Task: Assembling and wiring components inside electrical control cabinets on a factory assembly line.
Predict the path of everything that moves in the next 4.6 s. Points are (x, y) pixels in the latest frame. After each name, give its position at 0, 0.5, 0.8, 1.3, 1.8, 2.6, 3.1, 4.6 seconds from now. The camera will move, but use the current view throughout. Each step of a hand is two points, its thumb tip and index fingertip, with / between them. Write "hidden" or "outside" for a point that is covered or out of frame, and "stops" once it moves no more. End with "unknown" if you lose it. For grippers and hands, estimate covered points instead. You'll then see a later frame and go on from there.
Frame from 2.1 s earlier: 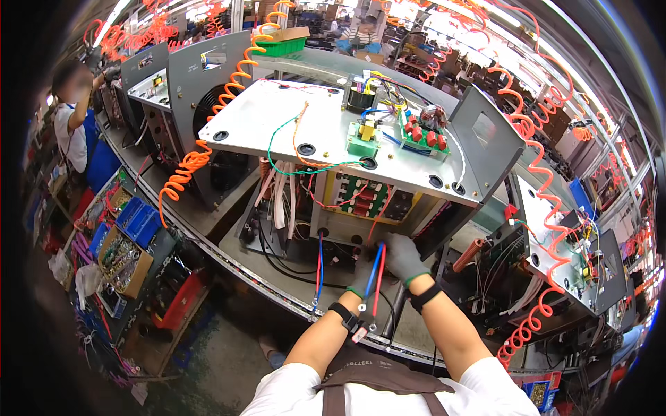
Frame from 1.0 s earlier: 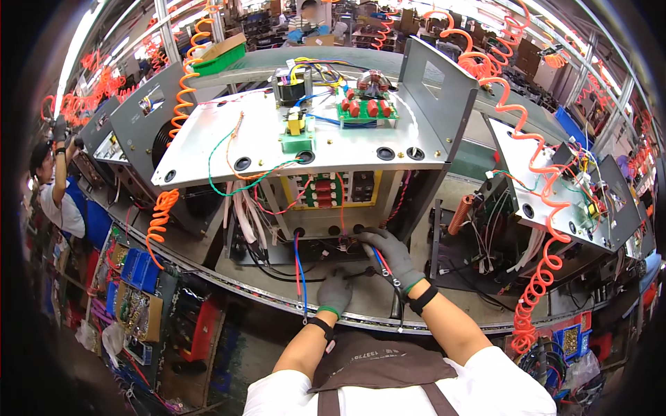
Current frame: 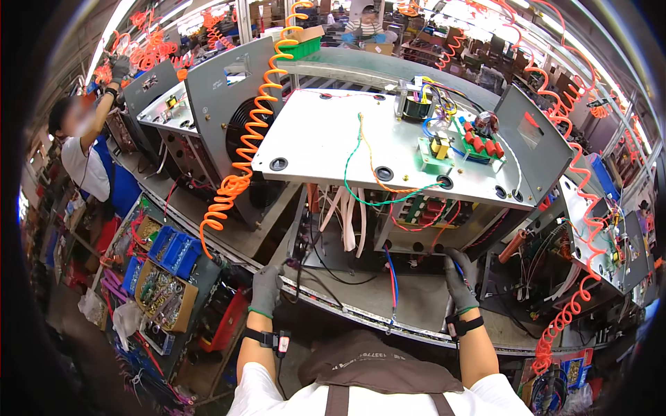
pneumatic screwdriver with coiled hose: hidden hidden hidden hidden hidden (546, 379) (551, 381) (387, 300)
black cable: (296, 291) (323, 272) (323, 277) (322, 284) stops
red and blue wire pair: (460, 271) (457, 274) (439, 285) (445, 275) stops
left hand: (281, 269)/(281, 274) (335, 228)/(339, 215) (326, 247)/(329, 242) (296, 231)/(294, 222) (299, 228)/(305, 198) (369, 282)/(370, 256) (333, 322)/(335, 304) (299, 392)/(296, 391)
right hand: (448, 259)/(448, 251) (448, 262)/(449, 253) (435, 268)/(440, 253) (470, 308)/(481, 292) (478, 380)/(483, 375) (541, 390)/(545, 391) (543, 391)/(551, 391) (403, 304)/(402, 300)

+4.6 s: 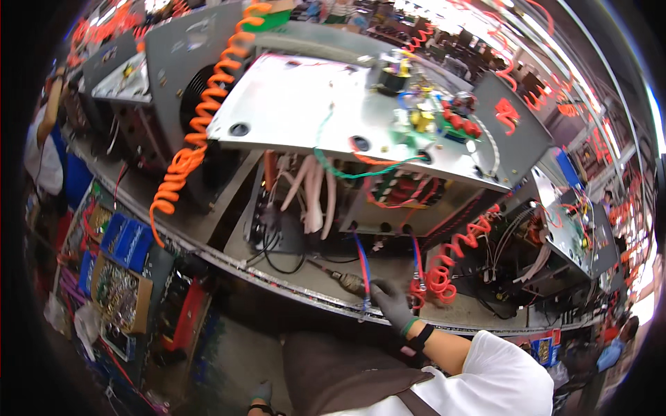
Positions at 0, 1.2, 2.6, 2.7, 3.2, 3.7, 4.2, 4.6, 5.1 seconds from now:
pneumatic screwdriver with coiled hose: (355, 284) (375, 267) (362, 290) (361, 286) (380, 293) (382, 301) (389, 299) (389, 291) hidden
left hand: (269, 383)/(266, 382) (286, 327)/(288, 328) (247, 323)/(245, 324) (258, 310)/(255, 309) (253, 271)/(246, 258) (276, 259)/(272, 241) (254, 276)/(245, 261) (113, 254)/(111, 250) (111, 220)/(112, 214)
right hand: (372, 288)/(369, 284) (382, 283)/(383, 258) (371, 297)/(368, 285) (376, 295)/(377, 282) (385, 307)/(391, 291) (390, 299)/(398, 284) (388, 310)/(400, 293) (391, 305)/(398, 291) unknown

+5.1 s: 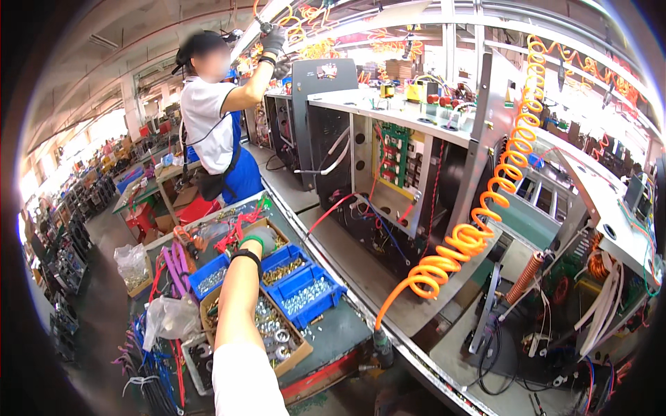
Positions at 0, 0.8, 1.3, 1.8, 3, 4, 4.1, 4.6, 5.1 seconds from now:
left hand: (271, 245)/(273, 239) (276, 235)/(265, 236) (281, 250)/(276, 245) (269, 259)/(265, 253) (270, 244)/(266, 246) (269, 229)/(267, 228) (270, 228)/(268, 227) (252, 215)/(252, 212) (299, 199)/(302, 199)

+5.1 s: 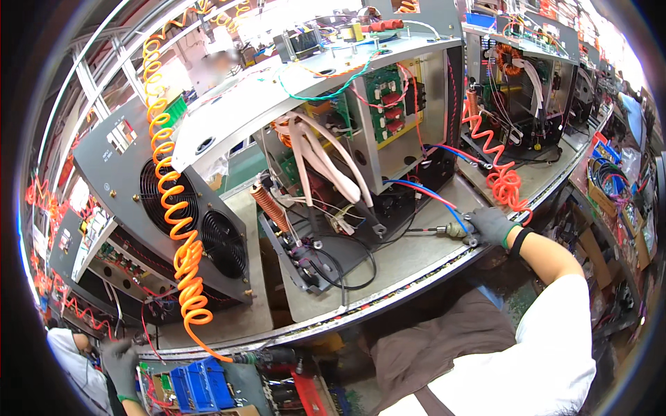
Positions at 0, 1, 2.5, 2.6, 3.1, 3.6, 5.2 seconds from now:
pneumatic screwdriver with coiled hose: (458, 230) (514, 245) (483, 274) (481, 272) (466, 256) (458, 255) (465, 267)
left hand: (130, 352)/(132, 349) (419, 262)/(410, 252) (373, 283)/(374, 280) (337, 320)/(337, 315) (159, 403)/(152, 400) (329, 352)/(322, 344) (402, 287)/(386, 278)
right hand: (468, 240)/(471, 222) (521, 261)/(519, 242) (488, 291)/(485, 283) (482, 289)/(476, 276) (463, 270)/(458, 263) (457, 267)/(455, 264) (462, 288)/(460, 267)

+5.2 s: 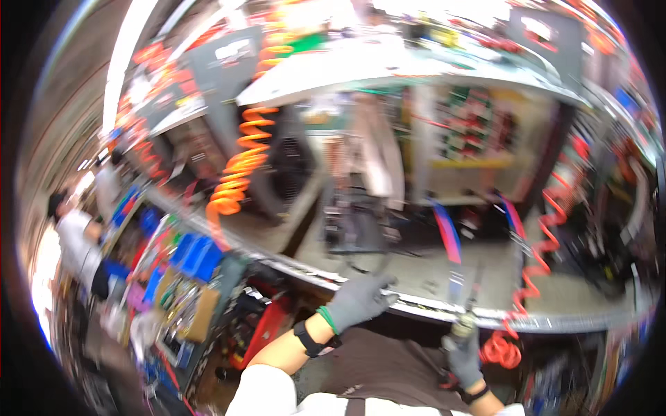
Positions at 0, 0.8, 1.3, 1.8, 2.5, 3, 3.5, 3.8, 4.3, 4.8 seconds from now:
pneumatic screwdriver with coiled hose: (463, 329) (450, 361) (449, 345) (451, 345) (473, 288) (479, 285) stops
left hand: (394, 297)/(390, 281) (416, 287)/(412, 281) (446, 280)/(447, 276) (470, 273)/(466, 274) (474, 216)/(462, 208) (454, 205)/(447, 204) (449, 210)/(450, 207) (458, 239)/(458, 227) (465, 225)/(465, 216) (454, 223)/(453, 208)
right hand: (444, 343)/(459, 325) (438, 376)/(455, 357) (438, 365)/(452, 346) (439, 366)/(451, 346) (467, 295)/(460, 297) (473, 292)/(466, 297) stops

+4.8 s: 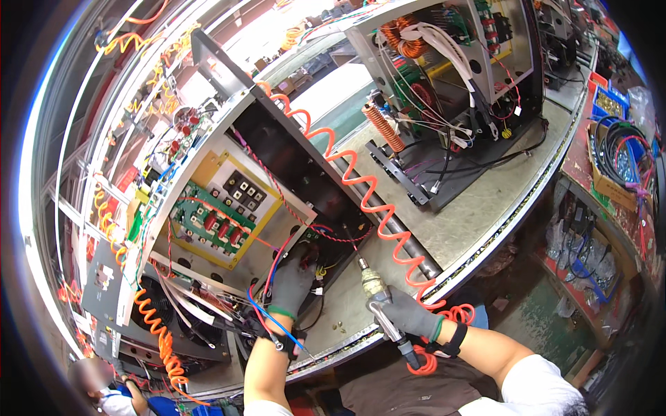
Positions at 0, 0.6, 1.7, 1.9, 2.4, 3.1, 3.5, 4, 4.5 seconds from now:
pneumatic screwdriver with coiled hose: (375, 289) (373, 289) (374, 293) (369, 296) (363, 301) (360, 298) (347, 289) (349, 283) (339, 284)
red and blue wire pair: (275, 265) (275, 265) (313, 204) (319, 215) (311, 202) stops
left hand: (313, 266)/(304, 255) (328, 237)/(323, 241) (318, 248)/(314, 259) (316, 247)/(308, 256) (304, 238)/(295, 237) (306, 236)/(293, 232) (303, 236)/(289, 233) (303, 236)/(298, 238) (308, 237)/(298, 236)
right hand: (369, 303)/(375, 306) (370, 304)/(376, 306) (368, 306)/(375, 306) (366, 311)/(372, 310) (360, 317)/(371, 309) (355, 313)/(365, 309) (342, 300)/(351, 303) (343, 294)/(350, 298) (340, 278)/(336, 302)

